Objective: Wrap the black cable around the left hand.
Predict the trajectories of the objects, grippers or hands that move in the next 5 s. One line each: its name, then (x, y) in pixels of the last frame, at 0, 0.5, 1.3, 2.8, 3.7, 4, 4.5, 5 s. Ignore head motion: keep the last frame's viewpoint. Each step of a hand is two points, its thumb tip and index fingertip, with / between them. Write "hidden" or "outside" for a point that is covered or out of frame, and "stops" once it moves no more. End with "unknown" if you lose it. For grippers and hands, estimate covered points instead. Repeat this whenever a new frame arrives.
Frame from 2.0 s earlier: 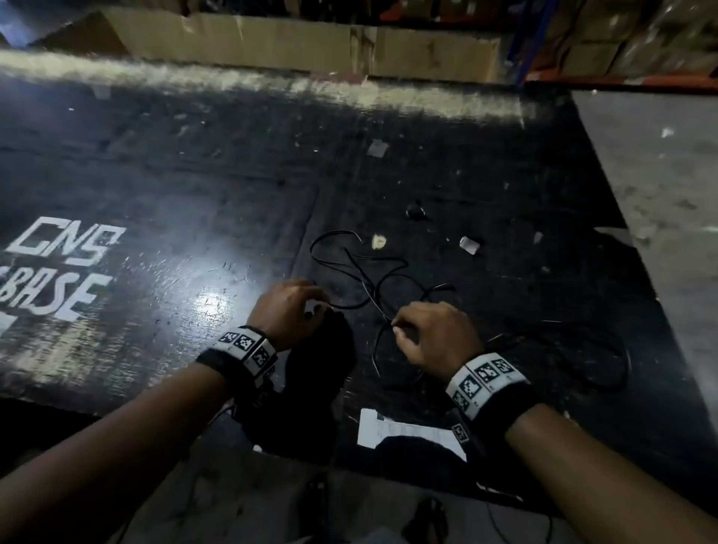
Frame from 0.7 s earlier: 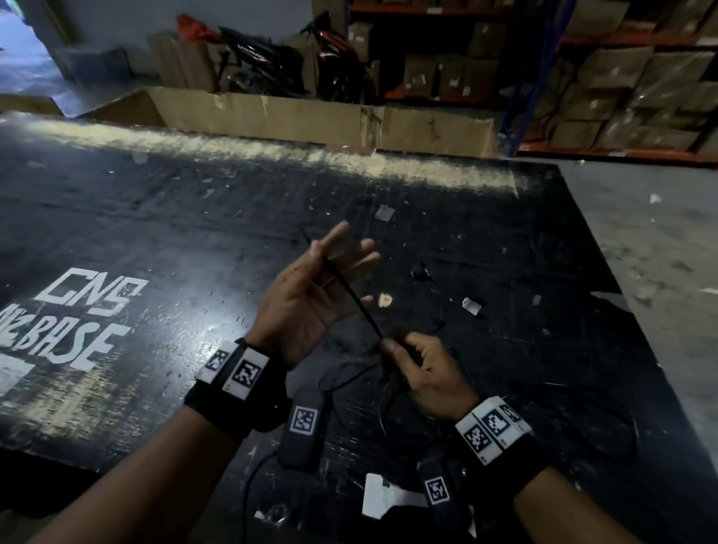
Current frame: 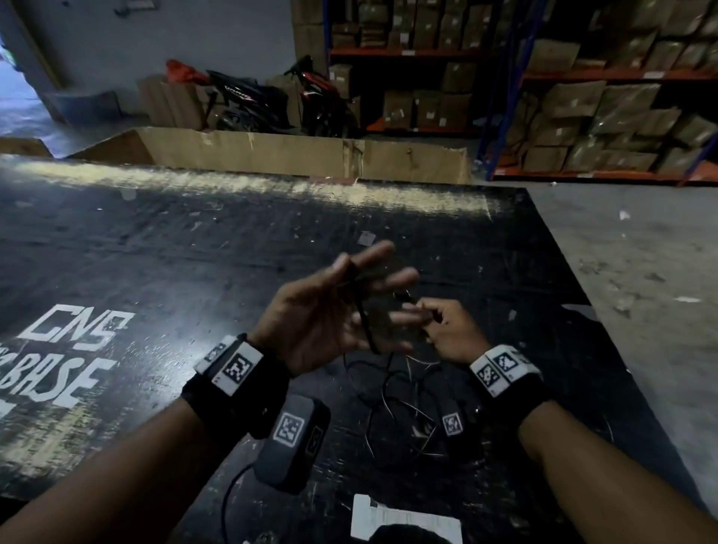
black cable: (393, 381) (401, 390) (383, 318) (376, 291) (368, 297) (371, 291) (373, 297) (366, 255)
left hand: (353, 264)/(396, 257) (388, 316)/(412, 305) (326, 194)/(348, 165) (332, 198)/(367, 171) (358, 248)/(379, 230) (384, 258)/(394, 263) (363, 257)/(382, 242) (347, 206)/(386, 183)
right hand: (402, 305)/(402, 328) (394, 285)/(407, 292) (401, 349)/(383, 368) (428, 333)/(424, 356) (416, 302)/(395, 292) (447, 274)/(420, 266) (404, 337)/(380, 332) (420, 351)/(409, 377)

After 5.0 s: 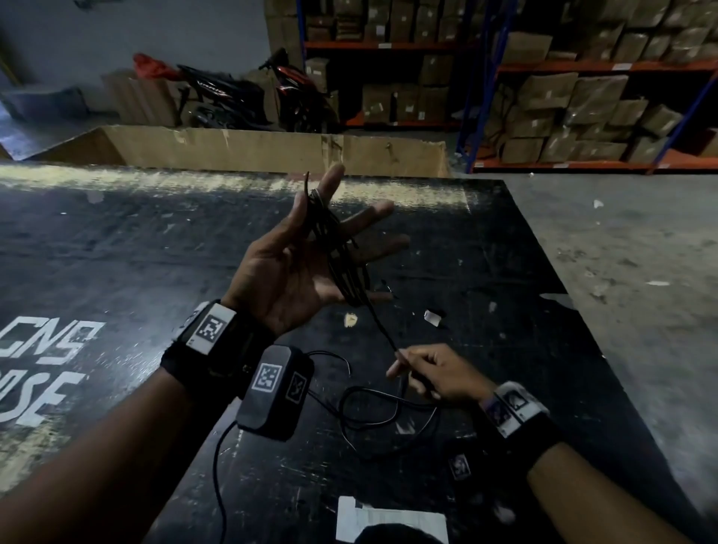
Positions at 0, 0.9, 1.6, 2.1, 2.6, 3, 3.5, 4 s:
black cable: (340, 254) (360, 307) (358, 290) (363, 369) (348, 318) (316, 247) (354, 349) (350, 346)
left hand: (314, 205)/(355, 179) (352, 261)/(374, 246) (349, 245)/(395, 226) (384, 339)/(395, 351) (340, 290)/(366, 272) (296, 215)/(325, 191) (362, 330)/(404, 323) (348, 319)/(373, 316)
right hand: (400, 349)/(390, 375) (389, 307)/(369, 293) (396, 318)/(404, 330) (366, 308)/(381, 306) (391, 331)/(381, 338) (391, 379)/(375, 390) (393, 319)/(403, 324) (374, 301)/(377, 311)

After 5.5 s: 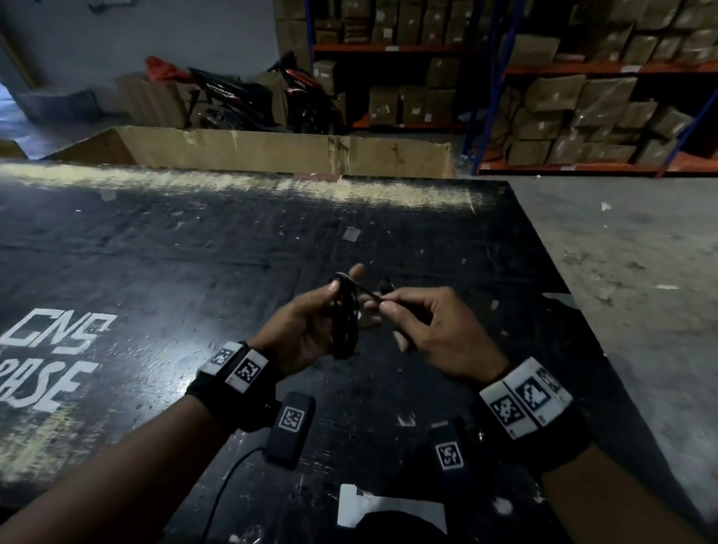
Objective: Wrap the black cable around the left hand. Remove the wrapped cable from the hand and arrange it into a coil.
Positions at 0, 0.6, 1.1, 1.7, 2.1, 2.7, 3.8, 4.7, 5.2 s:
black cable: (346, 316) (360, 317) (367, 351) (354, 289) (348, 290) (370, 343) (392, 370) (400, 352) (403, 359)
left hand: (338, 287)/(363, 272) (356, 286)/(395, 267) (374, 330)/(393, 333) (336, 257)/(354, 239) (327, 260)/(359, 241) (352, 303)/(388, 291) (384, 330)/(398, 352) (382, 316)/(391, 340) (393, 326)/(404, 350)
right hand: (386, 302)/(371, 310) (394, 341)/(394, 353) (388, 301)/(386, 308) (390, 331)/(386, 330) (403, 344)/(406, 348) (395, 307)/(365, 322) (397, 342)/(381, 331) (417, 335)/(410, 315) (425, 340)/(417, 326)

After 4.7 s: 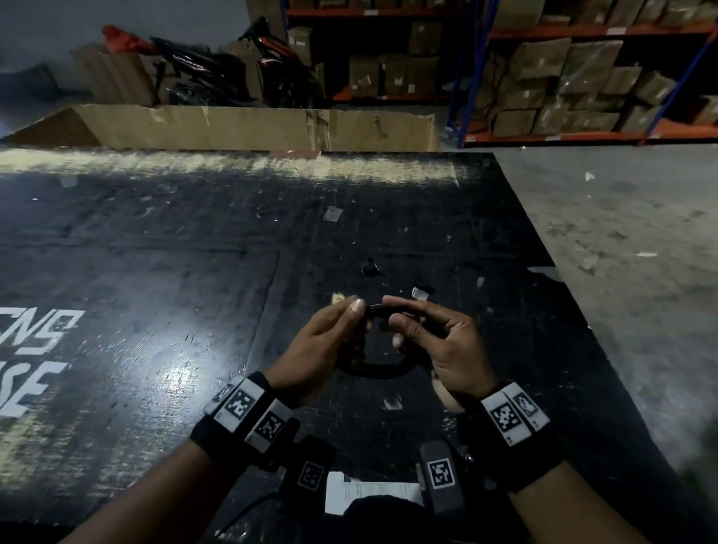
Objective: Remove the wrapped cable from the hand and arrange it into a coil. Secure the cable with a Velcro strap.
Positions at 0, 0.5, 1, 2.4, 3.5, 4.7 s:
black cable: (381, 340) (386, 346) (382, 345) (370, 331) (377, 322) (384, 332)
black Velcro strap: (421, 294) (421, 294) (421, 294) (423, 303) (388, 301) (391, 298)
left hand: (361, 302)/(371, 327) (374, 312)/(386, 336) (374, 312)/(384, 329) (352, 304)/(365, 318) (364, 299)/(374, 285) (368, 304)/(380, 298)
right hand: (398, 321)/(391, 300) (408, 325)/(400, 311) (398, 328)/(392, 317) (425, 304)/(412, 296) (378, 313)/(380, 308) (401, 312)/(401, 303)

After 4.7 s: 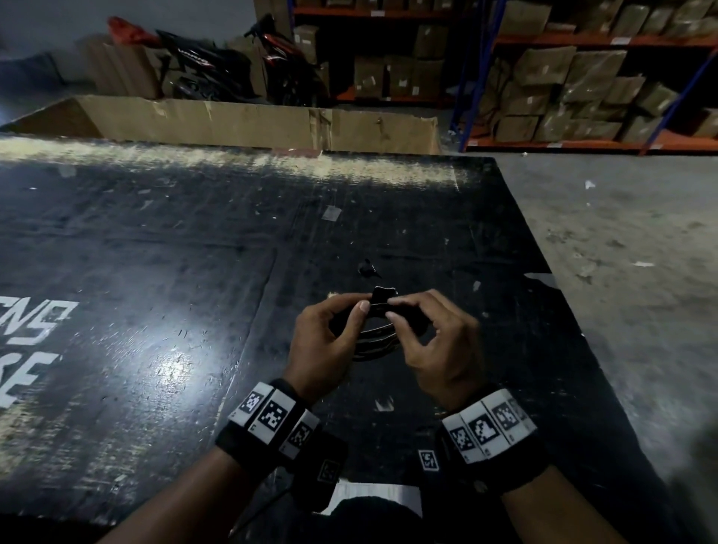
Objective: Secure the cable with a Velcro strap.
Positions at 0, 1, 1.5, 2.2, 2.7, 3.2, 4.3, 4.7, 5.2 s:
black cable: (376, 332) (374, 327) (385, 288) (387, 348) (375, 355) (334, 331) (324, 313) (361, 319) (365, 327)
black Velcro strap: (384, 298) (371, 287) (346, 265) (380, 385) (383, 387) (345, 350) (335, 331) (366, 346) (367, 355)
black Velcro strap: (367, 269) (367, 269) (367, 269) (367, 269) (367, 269) (366, 263) (337, 303) (347, 290) (362, 293)
left hand: (361, 303)/(373, 298) (356, 296)/(373, 302) (350, 284)/(365, 290) (380, 322)/(393, 310) (362, 312)/(380, 312) (315, 304)/(327, 297) (293, 292)/(309, 285) (326, 296)/(333, 277) (342, 297)/(356, 291)
right hand: (393, 313)/(394, 304) (392, 300)/(404, 274) (397, 304)/(392, 305) (386, 328)/(387, 322) (386, 332)/(385, 320) (377, 274)/(379, 276) (354, 313)/(354, 309) (358, 320)/(362, 315) (370, 321)/(371, 315)

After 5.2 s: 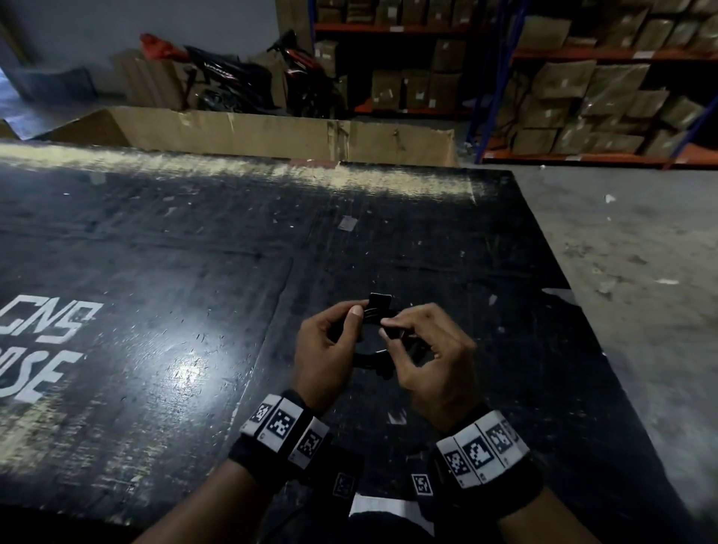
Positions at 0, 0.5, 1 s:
black cable: (381, 339) (380, 345) (395, 331)
black Velcro strap: (384, 367) (371, 373) (364, 342)
black Velcro strap: (379, 304) (387, 321) (429, 313)
left hand: (359, 308)/(373, 302) (368, 324)/(375, 323) (383, 353)/(376, 323)
right hand: (387, 333)/(387, 327) (391, 335)/(394, 324) (424, 319)/(431, 307)

